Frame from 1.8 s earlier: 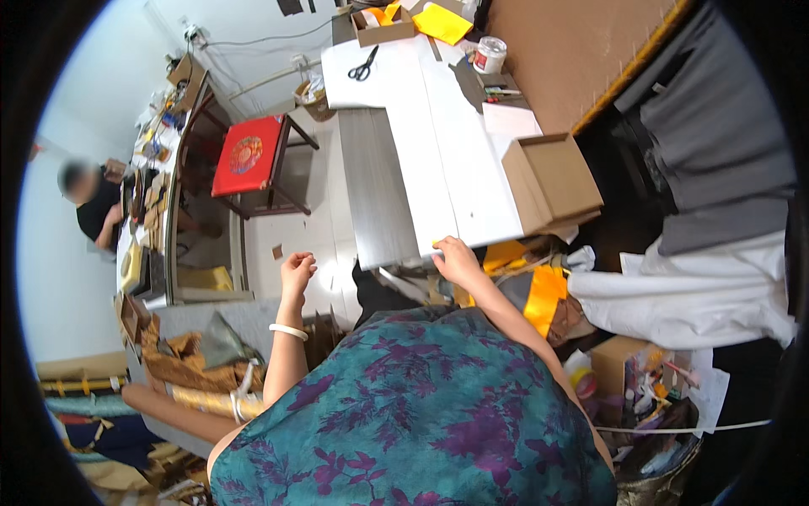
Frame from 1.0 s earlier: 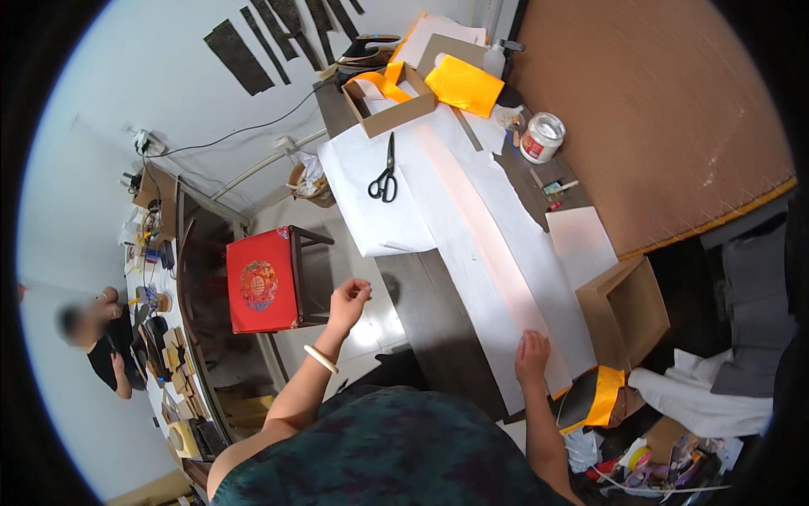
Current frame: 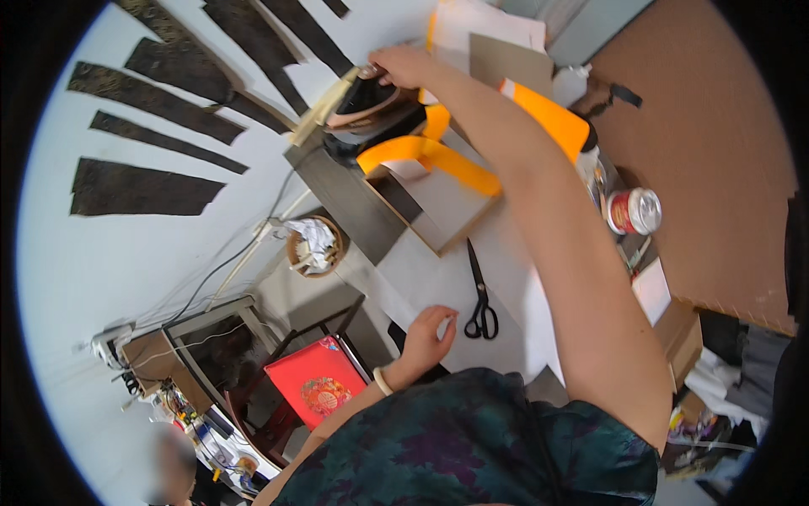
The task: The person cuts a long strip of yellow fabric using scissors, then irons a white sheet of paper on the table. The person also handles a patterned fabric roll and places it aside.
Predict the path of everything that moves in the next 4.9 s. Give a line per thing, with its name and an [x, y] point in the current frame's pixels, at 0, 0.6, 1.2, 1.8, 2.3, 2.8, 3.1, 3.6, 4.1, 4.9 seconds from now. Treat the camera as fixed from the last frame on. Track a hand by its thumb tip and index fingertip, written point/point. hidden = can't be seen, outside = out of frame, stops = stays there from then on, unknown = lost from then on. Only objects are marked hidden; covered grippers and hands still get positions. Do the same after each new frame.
brown and black cordless iron: [370, 101] [585, 241] [535, 243] [525, 248] [518, 253] [517, 252] [521, 247] [540, 277] [570, 306] [560, 283]
left hand: [455, 321]/[457, 314] [484, 274]/[485, 266] [483, 280]/[483, 274] [480, 275]/[480, 269] [480, 272]/[480, 268] [486, 251]/[487, 243] [484, 252]/[484, 244] [500, 260]/[511, 233] [510, 283]/[527, 257] [501, 284]/[509, 256]
right hand: [385, 76]/[379, 64] [588, 250]/[603, 233] [536, 239]/[548, 231] [525, 236]/[541, 232] [517, 246]/[533, 238] [515, 243]/[533, 234] [521, 237]/[537, 230] [543, 268]/[559, 263] [567, 313]/[580, 304] [551, 282]/[567, 280]

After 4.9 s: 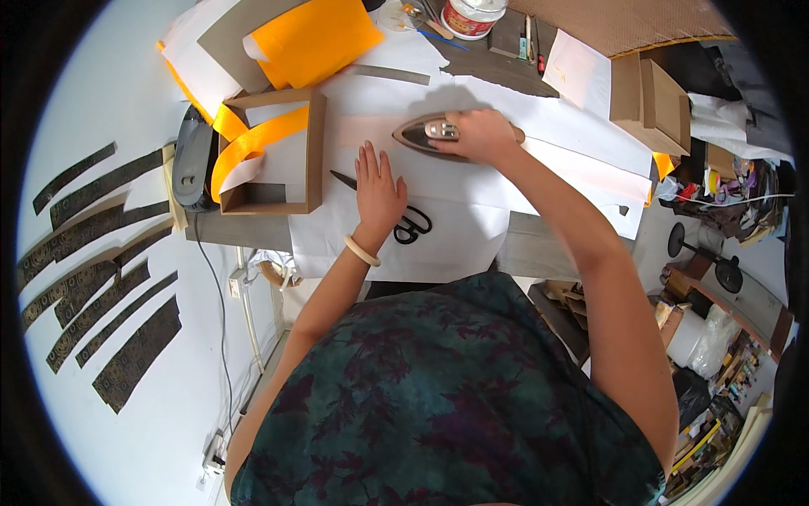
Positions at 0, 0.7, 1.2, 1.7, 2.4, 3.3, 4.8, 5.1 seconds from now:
brown and black cordless iron: [449, 135] [379, 132] [485, 140] [584, 167] [639, 188] [625, 166] [615, 175] [601, 171]
long pale-backed yellow fabric strip: [533, 152] [533, 152] [533, 152] [533, 152] [533, 152] [533, 152] [624, 174] [603, 167]
left hand: [399, 180]/[383, 152] [383, 195]/[371, 174] [433, 183]/[427, 155] [508, 191]/[507, 158] [530, 191]/[533, 161] [534, 189]/[540, 161] [527, 187]/[533, 160] [517, 190]/[515, 161]
right hand: [433, 144]/[455, 126] [359, 143]/[379, 120] [467, 142]/[488, 128] [576, 166]/[587, 157] [639, 186]/[645, 183] [622, 172]/[627, 161] [611, 181]/[619, 168] [597, 171]/[607, 163]

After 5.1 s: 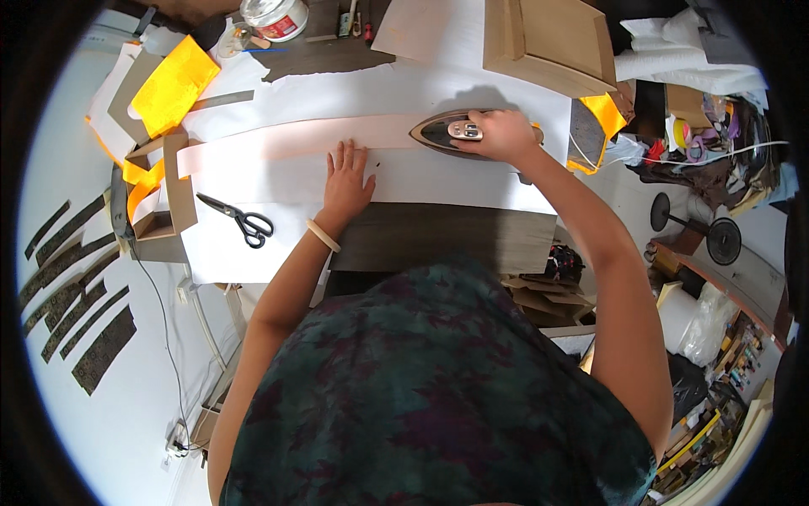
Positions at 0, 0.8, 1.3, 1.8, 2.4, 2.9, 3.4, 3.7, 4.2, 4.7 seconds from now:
brown and black cordless iron: [468, 134] [328, 133] [466, 130] [523, 133] [523, 128] [446, 137] [378, 135] [338, 137] [338, 142] [417, 148]
long pale-backed yellow fabric strip: [354, 133] [379, 133] [379, 133] [379, 133] [379, 133] [379, 133] [379, 133] [379, 133] [403, 134] [349, 137]
left hand: [371, 177]/[363, 146] [318, 190]/[317, 179] [368, 173]/[363, 137] [371, 174]/[369, 139] [370, 174]/[369, 139] [357, 178]/[350, 146] [336, 180]/[325, 158] [307, 174]/[297, 157] [345, 152]/[340, 120] [420, 154]/[416, 127]
right hand: [456, 136]/[480, 122] [289, 144]/[314, 125] [447, 130]/[471, 116] [513, 141]/[531, 128] [515, 138]/[537, 127] [430, 144]/[454, 126] [356, 143]/[385, 122] [311, 151]/[336, 127] [439, 156]/[437, 129] [492, 147]/[497, 128]

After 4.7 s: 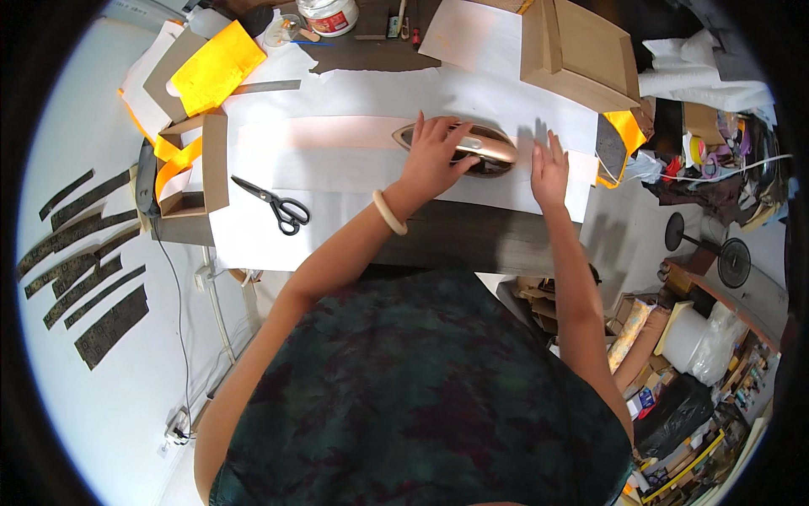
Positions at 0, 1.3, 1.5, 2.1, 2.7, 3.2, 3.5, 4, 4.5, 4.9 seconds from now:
brown and black cordless iron: [463, 147] [305, 131] [284, 129] [254, 134] [268, 135] [380, 131] [464, 138] [498, 139] stops
long pale-backed yellow fabric strip: [394, 133] [421, 131] stops
gold patterned fabric roll: [628, 335] [628, 335] [628, 335] [628, 335] [628, 335] [628, 335] [628, 335] [628, 335] [628, 335] [630, 401]
left hand: [465, 153]/[462, 126] [317, 190]/[310, 180] [309, 195]/[302, 186] [285, 206]/[280, 199] [289, 200]/[285, 191] [358, 168]/[347, 138] [366, 168]/[360, 136] [363, 157]/[349, 125] [380, 164]/[374, 131] [494, 254]/[504, 237]
right hand: [527, 153]/[532, 135] [290, 135]/[302, 111] [268, 133]/[280, 110] [242, 135]/[252, 113] [252, 132]/[267, 115] [360, 126]/[382, 109] [438, 136]/[454, 121] [515, 188]/[525, 181] [582, 359]/[592, 362] [587, 368]/[606, 366]

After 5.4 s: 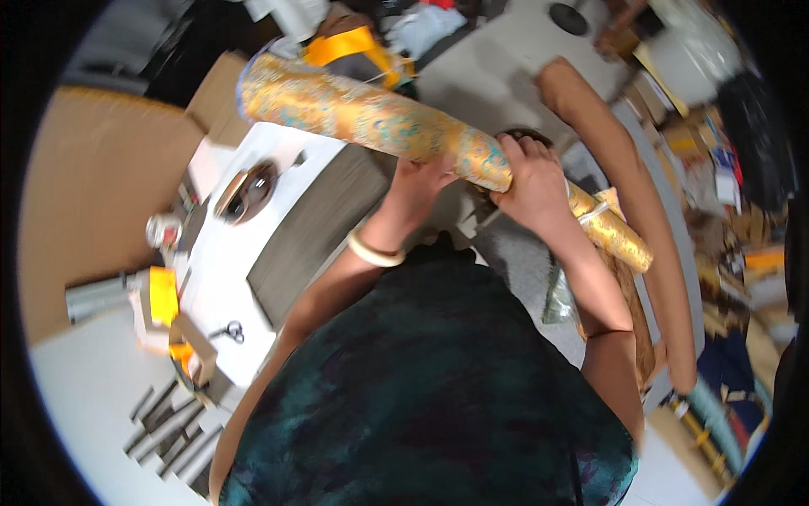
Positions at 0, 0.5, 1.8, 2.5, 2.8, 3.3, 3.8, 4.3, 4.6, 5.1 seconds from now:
gold patterned fabric roll: [461, 152] [238, 267] [229, 301] [229, 306] [231, 309] [225, 327] [233, 325] [190, 306] [167, 197] [177, 185]
left hand: [436, 158]/[430, 136] [200, 278]/[203, 258] [187, 362]/[186, 324] [189, 358]/[185, 335] [191, 367]/[184, 342] [189, 393]/[170, 359] [182, 407]/[167, 373] [111, 381]/[99, 338] [190, 290]/[154, 264] [202, 336]/[175, 298]
right hand: [504, 185]/[507, 136] [420, 220]/[374, 163] [339, 209]/[294, 186] [325, 199]/[295, 186] [326, 214]/[292, 199] [335, 247]/[286, 225] [324, 264]/[280, 237] [277, 305]/[240, 270] [189, 311]/[165, 262] [127, 245]/[124, 184]

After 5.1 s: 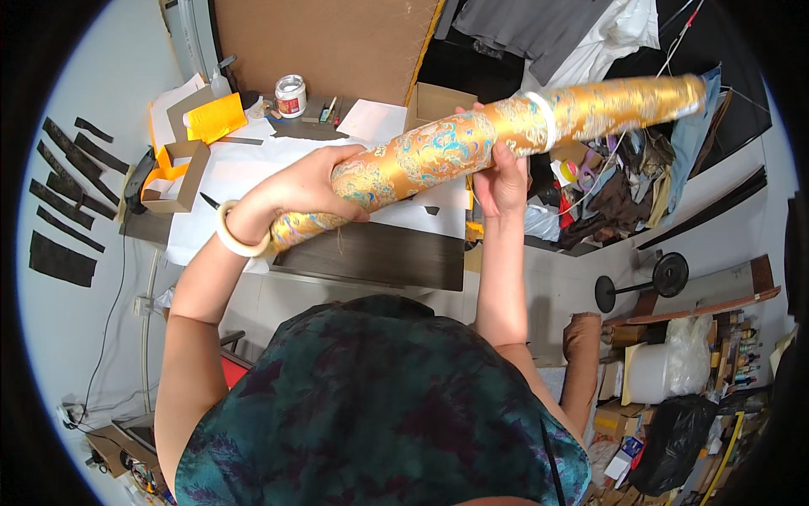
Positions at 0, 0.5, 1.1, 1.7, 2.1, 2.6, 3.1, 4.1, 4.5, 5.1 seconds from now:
brown and black cordless iron: [383, 180] [383, 180] [383, 180] [383, 180] [383, 180] [383, 180] [408, 186] [429, 186] [433, 197] [421, 157]
long pale-backed yellow fabric strip: [259, 171] [259, 171] [259, 171] [259, 171] [259, 171] [259, 171] [330, 138] [341, 181] [336, 188] [335, 195]
gold patterned fabric roll: [461, 143] [462, 157] [462, 166] [572, 238] [567, 380] [567, 380] [567, 380] [567, 380] hidden hidden
left hand: [361, 222]/[376, 173] [338, 168]/[349, 117] [349, 201]/[353, 155] [410, 269]/[420, 242] [374, 269]/[374, 258] [332, 223]/[328, 205] [329, 207]/[329, 192] [297, 205]/[296, 190] [297, 208]/[297, 191] [335, 217]/[327, 199]
right hand: [501, 146]/[493, 108] [492, 190]/[497, 131] [484, 179]/[488, 147] [582, 350]/[607, 333] [549, 441]/[557, 442] [415, 189]/[424, 172] [406, 182]/[405, 171] [428, 187]/[422, 176] [434, 199]/[427, 186] [437, 158]/[436, 141]

